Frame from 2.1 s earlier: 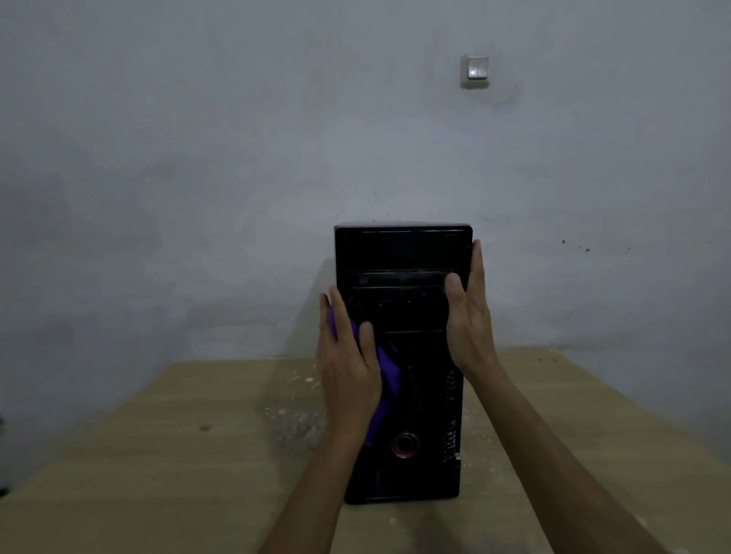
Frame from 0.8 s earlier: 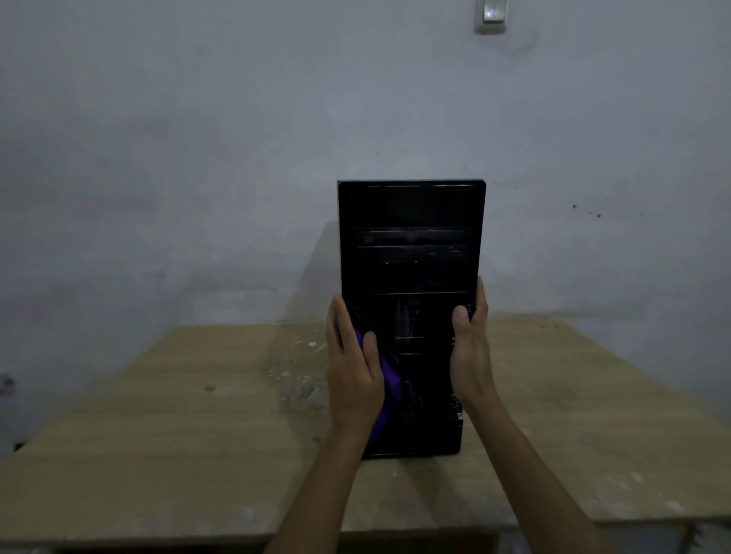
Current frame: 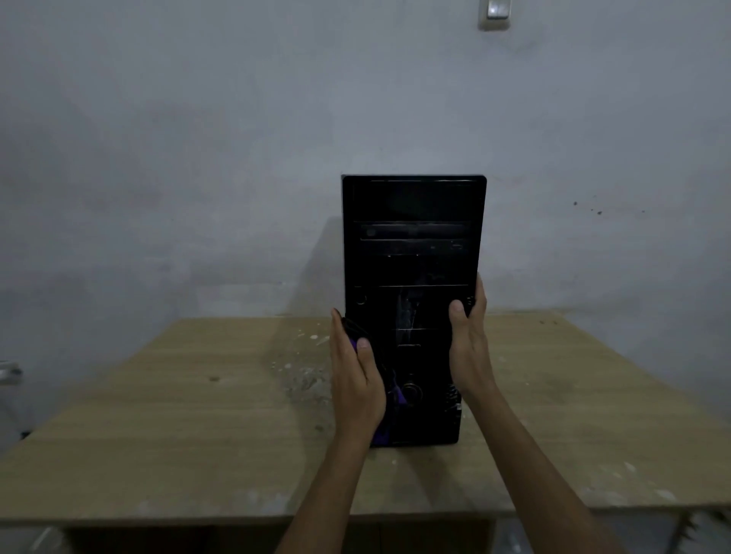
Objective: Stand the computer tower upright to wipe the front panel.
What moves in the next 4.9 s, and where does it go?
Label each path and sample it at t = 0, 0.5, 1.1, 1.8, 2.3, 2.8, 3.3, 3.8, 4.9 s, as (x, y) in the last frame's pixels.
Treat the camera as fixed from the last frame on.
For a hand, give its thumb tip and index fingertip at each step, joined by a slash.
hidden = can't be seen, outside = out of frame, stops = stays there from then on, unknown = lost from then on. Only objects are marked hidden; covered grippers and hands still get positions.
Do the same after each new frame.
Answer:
purple cleaning cloth: (383, 387) (382, 391) (385, 450) (382, 455) (382, 455) (376, 453) (378, 444) (392, 377) (394, 219)
left hand: (361, 339)/(333, 311) (359, 329)/(334, 303) (366, 405)/(336, 376) (367, 411)/(334, 378) (365, 422)/(333, 387) (357, 433)/(337, 417) (388, 403)/(374, 408) (413, 309)/(393, 324) (390, 179)/(370, 176)
right hand: (456, 299)/(477, 272) (456, 299)/(476, 272) (455, 338)/(472, 310) (449, 375)/(468, 347) (443, 403)/(465, 373) (444, 404)/(466, 375) (449, 382)/(470, 353) (418, 348)/(423, 366) (369, 268)/(374, 240)

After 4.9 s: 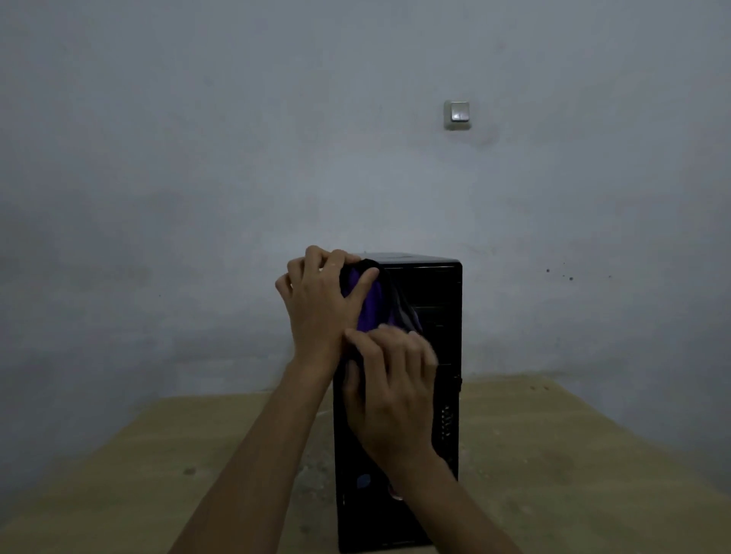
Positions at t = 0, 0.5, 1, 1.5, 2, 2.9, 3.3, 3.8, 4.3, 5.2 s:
purple cleaning cloth: (378, 306) (402, 309) (434, 306) (450, 325) (414, 352) (443, 301) (406, 386) (424, 350) (433, 336) (431, 348)
left hand: (373, 269)/(355, 265) (325, 256)/(352, 250) (316, 276)/(340, 252) (328, 278)/(341, 254) (319, 279)/(339, 255) (321, 277)/(342, 256) (325, 296)/(326, 262) (333, 303)/(323, 265) (345, 332)/(321, 295) (345, 364)/(317, 327)
right hand: (356, 355)/(360, 328) (356, 305)/(385, 266) (389, 303)/(420, 263) (403, 339)/(419, 291) (376, 372)/(376, 324) (404, 298)/(427, 259) (370, 401)/(368, 357) (382, 356)/(392, 313) (394, 329)/(413, 288) (392, 347)/(404, 306)

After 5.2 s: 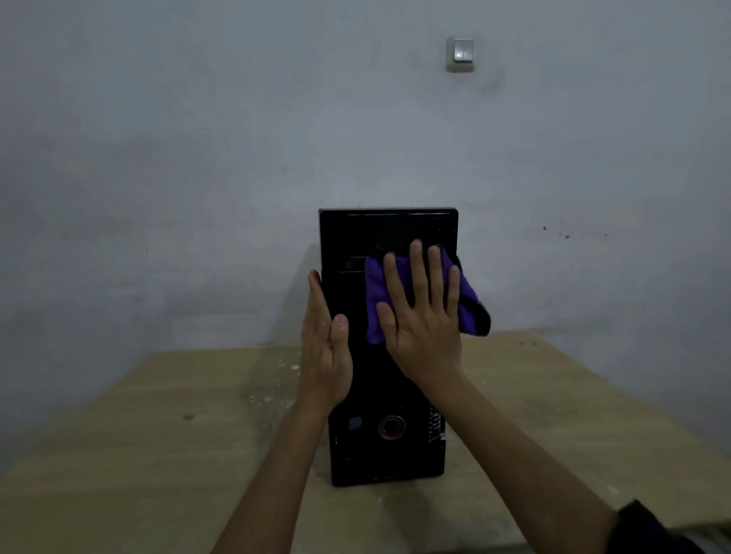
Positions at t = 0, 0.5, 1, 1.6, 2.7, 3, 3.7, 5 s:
purple cleaning cloth: (424, 297) (416, 341) (394, 393) (406, 419) (405, 439) (415, 432) (435, 433) (405, 436)
left hand: (337, 312)/(308, 276) (334, 312)/(312, 277) (322, 315)/(311, 281) (322, 372)/(312, 343) (332, 384)/(318, 354) stops
right hand: (384, 296)/(398, 254) (386, 349)/(382, 307) (359, 414)/(351, 369) (378, 429)/(384, 385) (373, 446)/(391, 404) (397, 462)/(381, 421) (441, 454)/(409, 419) (395, 449)/(391, 408)

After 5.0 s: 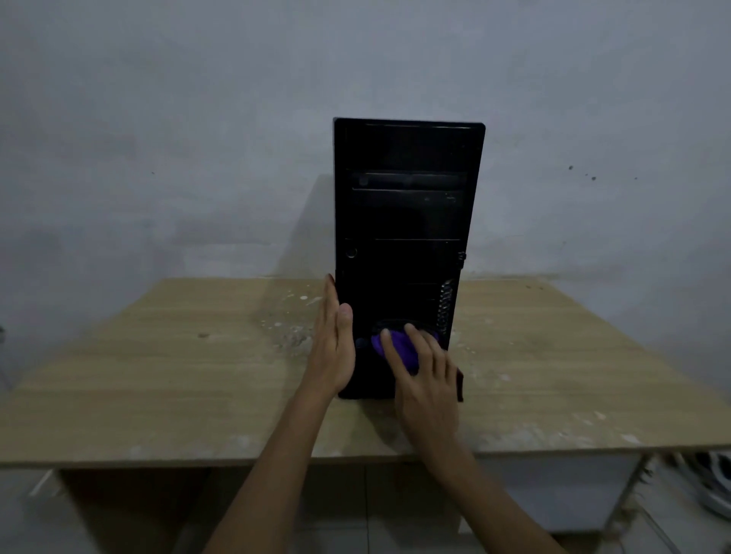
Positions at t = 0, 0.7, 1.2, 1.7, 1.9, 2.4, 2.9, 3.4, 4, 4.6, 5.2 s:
purple cleaning cloth: (409, 356) (429, 371) (417, 384) (368, 388) (413, 392) (345, 381) (430, 396) (355, 408) (450, 383) (422, 372) (423, 361)
left hand: (345, 305)/(328, 276) (339, 364)/(330, 337) (337, 365)/(330, 338) (331, 363)/(329, 340) (330, 363)/(331, 340) (324, 359)/(331, 343) (327, 364)/(333, 342) (325, 360)/(331, 343) (328, 365)/(334, 344) stops
right hand: (398, 368)/(397, 330) (424, 392)/(419, 363) (409, 405)/(417, 360) (368, 405)/(367, 367) (418, 400)/(417, 369) (349, 399)/(347, 366) (434, 402)/(438, 381) (362, 411)/(352, 390) (457, 386)/(454, 369) (427, 364)/(432, 348) (429, 350)/(430, 328)

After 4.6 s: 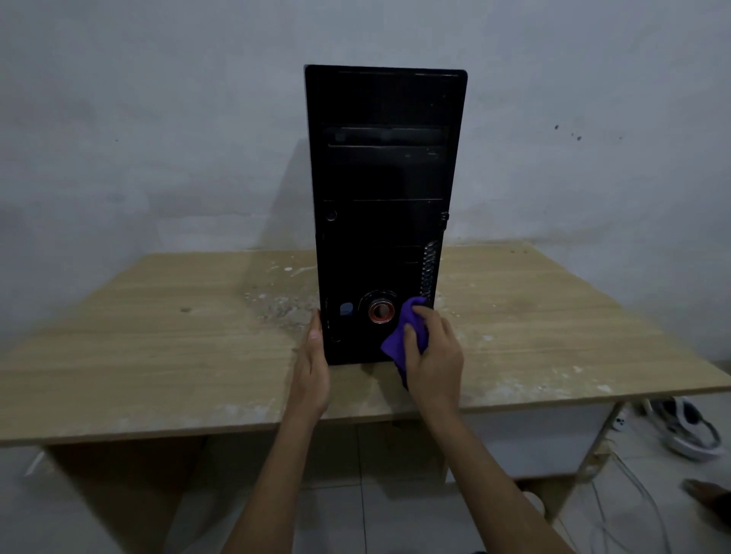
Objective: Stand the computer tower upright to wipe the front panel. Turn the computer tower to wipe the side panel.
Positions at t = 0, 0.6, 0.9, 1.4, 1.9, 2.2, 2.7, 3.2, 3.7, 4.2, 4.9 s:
black computer tower: (383, 215) (383, 215) (383, 215) (383, 215) (383, 215) (383, 215) (382, 235) (364, 239) (381, 241) (393, 246) (405, 237)
purple cleaning cloth: (407, 335) (407, 324) (406, 324) (352, 346) (392, 364) (459, 306) (479, 214) (471, 203) (464, 180) (501, 126) (471, 127)
left hand: (315, 332)/(319, 312) (315, 330)/(318, 310) (315, 332)/(318, 310) (313, 332)/(318, 312) (312, 316)/(301, 294) (402, 184)/(382, 139) (468, 100)/(458, 54) (451, 100)/(449, 64) (376, 96)/(388, 47) (391, 43)/(388, 28) (326, 41)/(322, 58)
right hand: (411, 327)/(416, 311) (413, 312)/(414, 292) (411, 313)/(416, 290) (357, 359)/(348, 328) (400, 345)/(385, 336) (485, 273)/(475, 274) (499, 168)/(496, 172) (502, 145)/(492, 150) (500, 121)/(490, 132) (539, 35)/(500, 52) (491, 54)/(485, 80)

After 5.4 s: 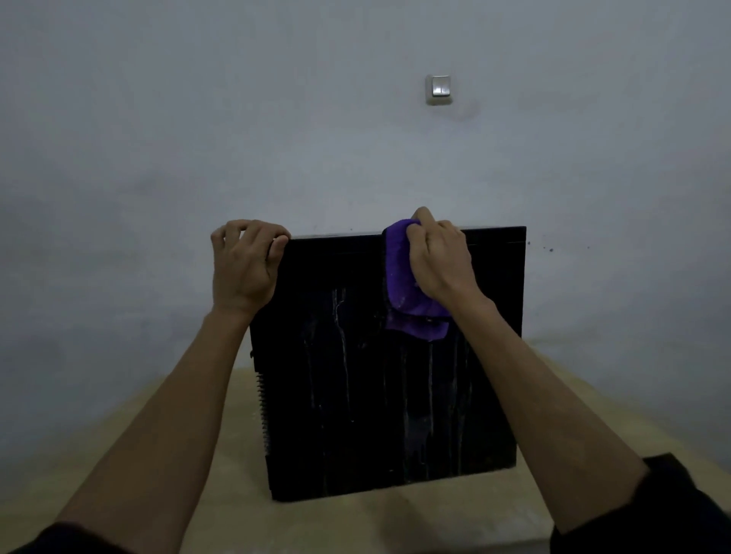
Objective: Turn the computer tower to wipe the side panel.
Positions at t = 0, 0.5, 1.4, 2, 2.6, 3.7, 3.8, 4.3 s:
purple cleaning cloth: (411, 281) (404, 283) (375, 285) (379, 291) (379, 284) (411, 328) (419, 312) (390, 290)
left hand: (275, 231)/(279, 238) (281, 233)/(278, 241) (372, 233)/(371, 242) (356, 240)/(361, 244) (372, 222)/(385, 236) (403, 240)/(424, 251) (399, 231)/(418, 238) (382, 248)/(395, 238)
right hand: (420, 225)/(416, 241) (412, 225)/(408, 239) (401, 233)/(391, 237) (418, 260)/(412, 258) (373, 314)/(380, 250) (429, 218)/(449, 226) (444, 211)/(450, 256) (429, 236)/(400, 260)

